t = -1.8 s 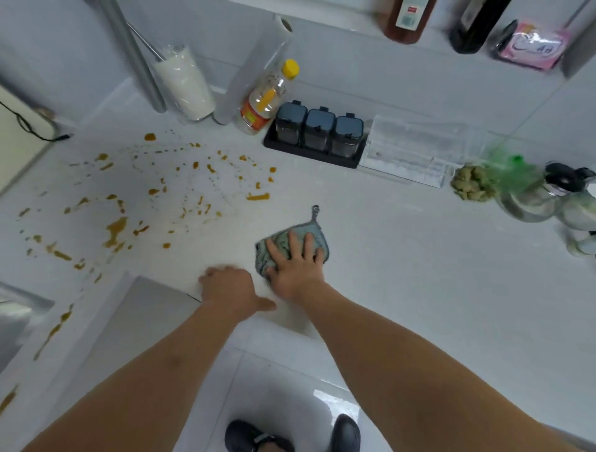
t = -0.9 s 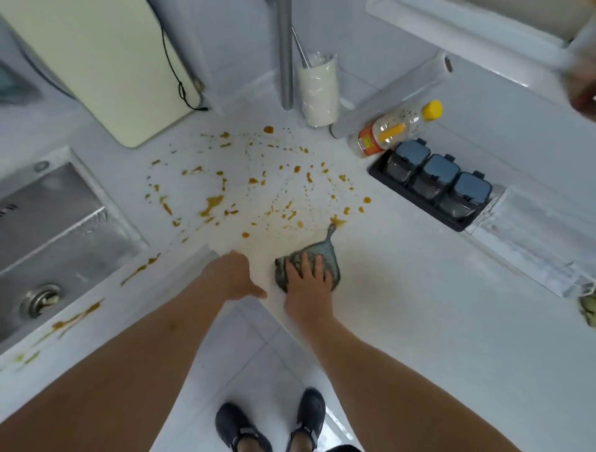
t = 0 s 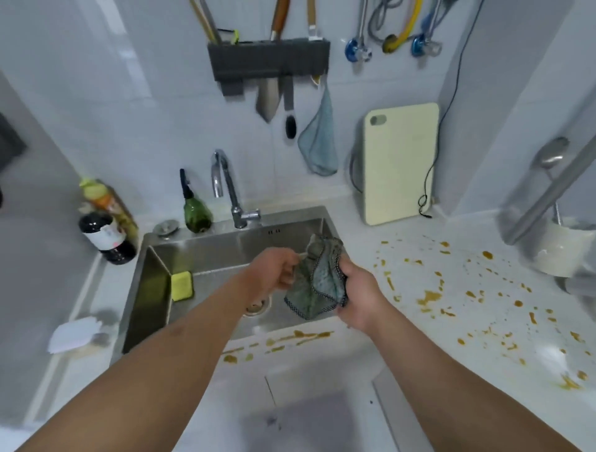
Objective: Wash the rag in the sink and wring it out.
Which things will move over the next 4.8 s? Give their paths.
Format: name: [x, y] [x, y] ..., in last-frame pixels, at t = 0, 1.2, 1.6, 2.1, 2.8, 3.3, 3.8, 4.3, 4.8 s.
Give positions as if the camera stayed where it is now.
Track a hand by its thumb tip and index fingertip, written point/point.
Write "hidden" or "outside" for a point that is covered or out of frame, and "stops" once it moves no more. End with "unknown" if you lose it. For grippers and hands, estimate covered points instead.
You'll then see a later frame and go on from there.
blue-grey rag with a hanging loop: [317, 278] [207, 241] [229, 238] [225, 238] [226, 240] [221, 236] [231, 228] [212, 245] [247, 242]
left hand: [297, 268]/[304, 273] [215, 213]/[218, 212] [223, 212]/[225, 211] [216, 220]/[216, 227] [230, 214]/[235, 221] [218, 219]/[218, 230] [227, 223]/[232, 222] [206, 231]/[219, 243] [246, 224]/[248, 230]
right hand: [340, 256]/[318, 254] [263, 223]/[254, 209] [267, 221]/[259, 212] [226, 219]/[229, 224] [233, 220]/[228, 223] [229, 216]/[224, 219] [232, 213]/[222, 228] [208, 228]/[207, 238] [239, 215]/[233, 226]

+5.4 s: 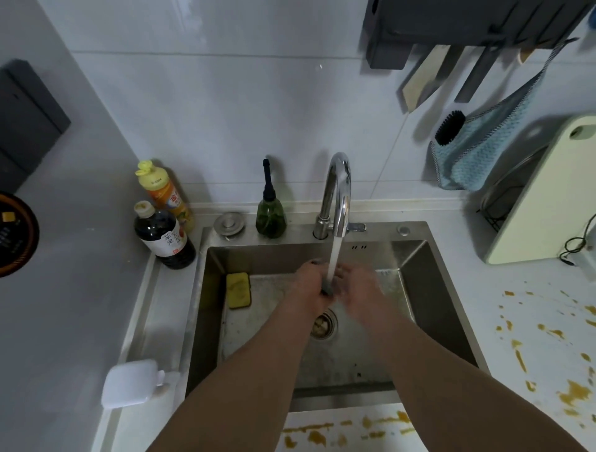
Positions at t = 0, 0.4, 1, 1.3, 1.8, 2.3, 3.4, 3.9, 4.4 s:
blue-grey rag with a hanging loop: [327, 282] [322, 281] [314, 280] [323, 290] [340, 294] [329, 293] [346, 287] [372, 276] [388, 277]
left hand: [327, 276]/[335, 274] [345, 266]/[345, 275] [314, 258]/[306, 254] [320, 264]/[332, 263] [340, 267]/[358, 269] [327, 272]/[340, 282] [362, 289]/[348, 278] [373, 274]/[385, 281] [398, 280]/[387, 273]
right hand: [341, 272]/[330, 277] [346, 268]/[334, 274] [310, 258]/[302, 263] [315, 261]/[307, 268] [343, 255]/[337, 262] [340, 273]/[334, 275] [342, 263]/[333, 275] [377, 259]/[365, 256] [394, 250]/[377, 258]

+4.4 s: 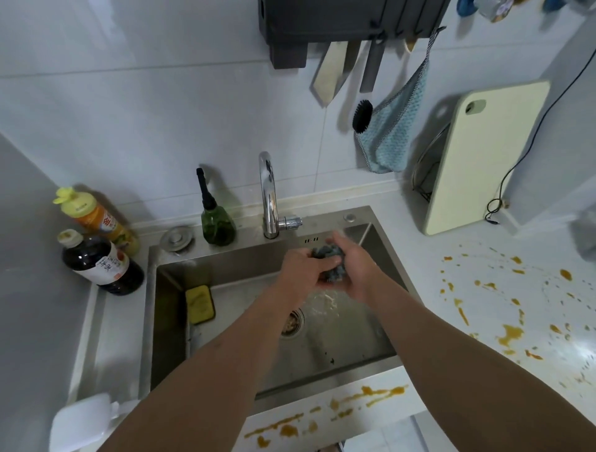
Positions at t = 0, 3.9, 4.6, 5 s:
blue-grey rag with a hanging loop: [330, 263] [351, 220] [341, 241] [330, 281]
left hand: [338, 264]/[330, 260] [338, 208]/[351, 219] [329, 232]/[333, 243] [324, 301]/[330, 276]
right hand: [330, 236]/[318, 247] [340, 195]/[338, 210] [336, 245]/[336, 236] [333, 295]/[330, 270]

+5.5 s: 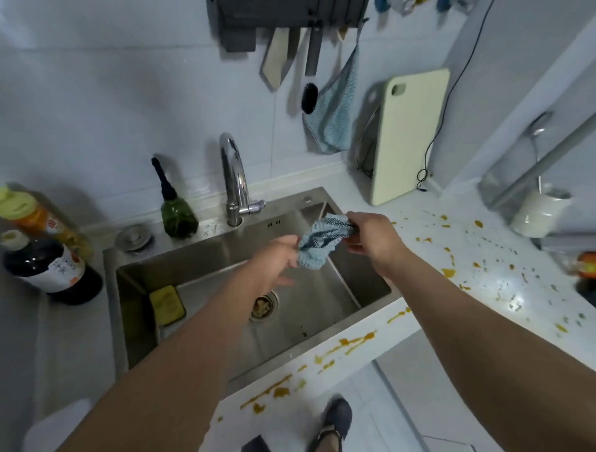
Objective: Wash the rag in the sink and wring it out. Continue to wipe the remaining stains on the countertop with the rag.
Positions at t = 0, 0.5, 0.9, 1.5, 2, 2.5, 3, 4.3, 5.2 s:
blue-grey rag with a hanging loop: [323, 240] [394, 263] [457, 297] outside outside outside [562, 366] [570, 371] outside
left hand: [299, 268]/[311, 245] [383, 239]/[393, 245] [458, 284]/[451, 288] outside/[578, 314] outside [519, 348]/[524, 345] [504, 357]/[484, 353] [477, 345]/[458, 346] [491, 347]/[486, 352]
right hand: [348, 216]/[340, 226] [384, 239]/[395, 230] [475, 279]/[466, 290] outside outside outside [534, 368]/[539, 345] [544, 359]/[550, 349] [590, 403]/outside

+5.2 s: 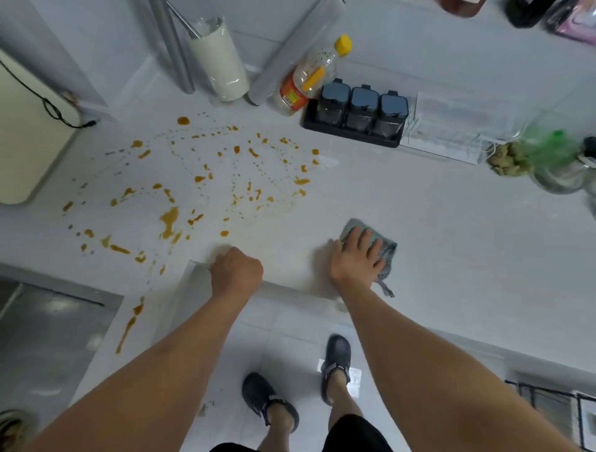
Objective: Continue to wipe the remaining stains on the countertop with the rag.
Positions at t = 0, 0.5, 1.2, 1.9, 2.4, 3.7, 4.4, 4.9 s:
blue-grey rag with a hanging loop: [370, 248] [357, 198] [343, 172] [324, 169] [310, 191] [314, 186] [318, 162] [283, 188]
left hand: [247, 264]/[246, 274] [260, 261]/[211, 261] [273, 262]/[229, 266] [276, 256]/[248, 263] [278, 256]/[247, 268] [278, 257]/[242, 266] [277, 258]/[245, 260] [279, 253]/[247, 259]
right hand: [340, 242]/[362, 230] [345, 210]/[344, 189] [340, 184]/[331, 169] [322, 183]/[309, 166] [317, 205]/[296, 194] [320, 204]/[308, 196] [326, 178]/[310, 163] [295, 199]/[276, 194]

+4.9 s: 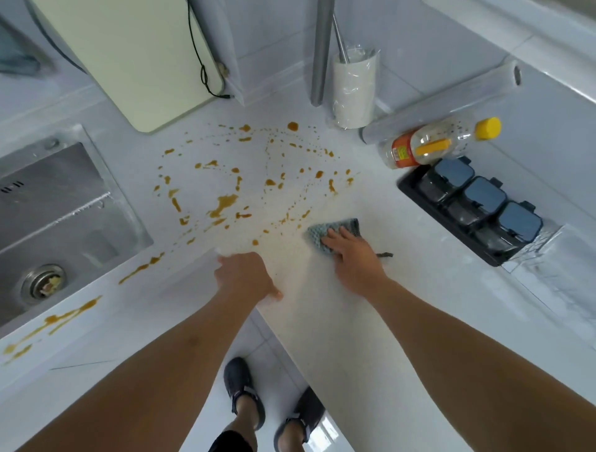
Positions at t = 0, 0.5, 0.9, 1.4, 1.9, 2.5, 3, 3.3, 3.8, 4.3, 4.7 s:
blue-grey rag with a hanging loop: [334, 235] [329, 226] [401, 222] [341, 259] [298, 262] [305, 242] [329, 249] [230, 242] [271, 240] [356, 286] [295, 210]
left hand: [287, 294]/[257, 279] [287, 296]/[256, 279] [285, 292]/[256, 277] [289, 295]/[257, 276] [280, 290]/[254, 274] [263, 288]/[234, 284] [199, 274]/[205, 267] [192, 270]/[193, 273] [191, 272]/[190, 277] [228, 267]/[219, 272] [248, 271]/[228, 258]
right hand: [338, 252]/[325, 236] [321, 245]/[315, 219] [376, 230]/[390, 212] [354, 248]/[341, 244] [301, 267]/[307, 243] [290, 254]/[306, 233] [319, 264]/[334, 245] [225, 268]/[227, 238] [256, 252]/[272, 236] [355, 304]/[360, 279] [290, 224]/[293, 202]

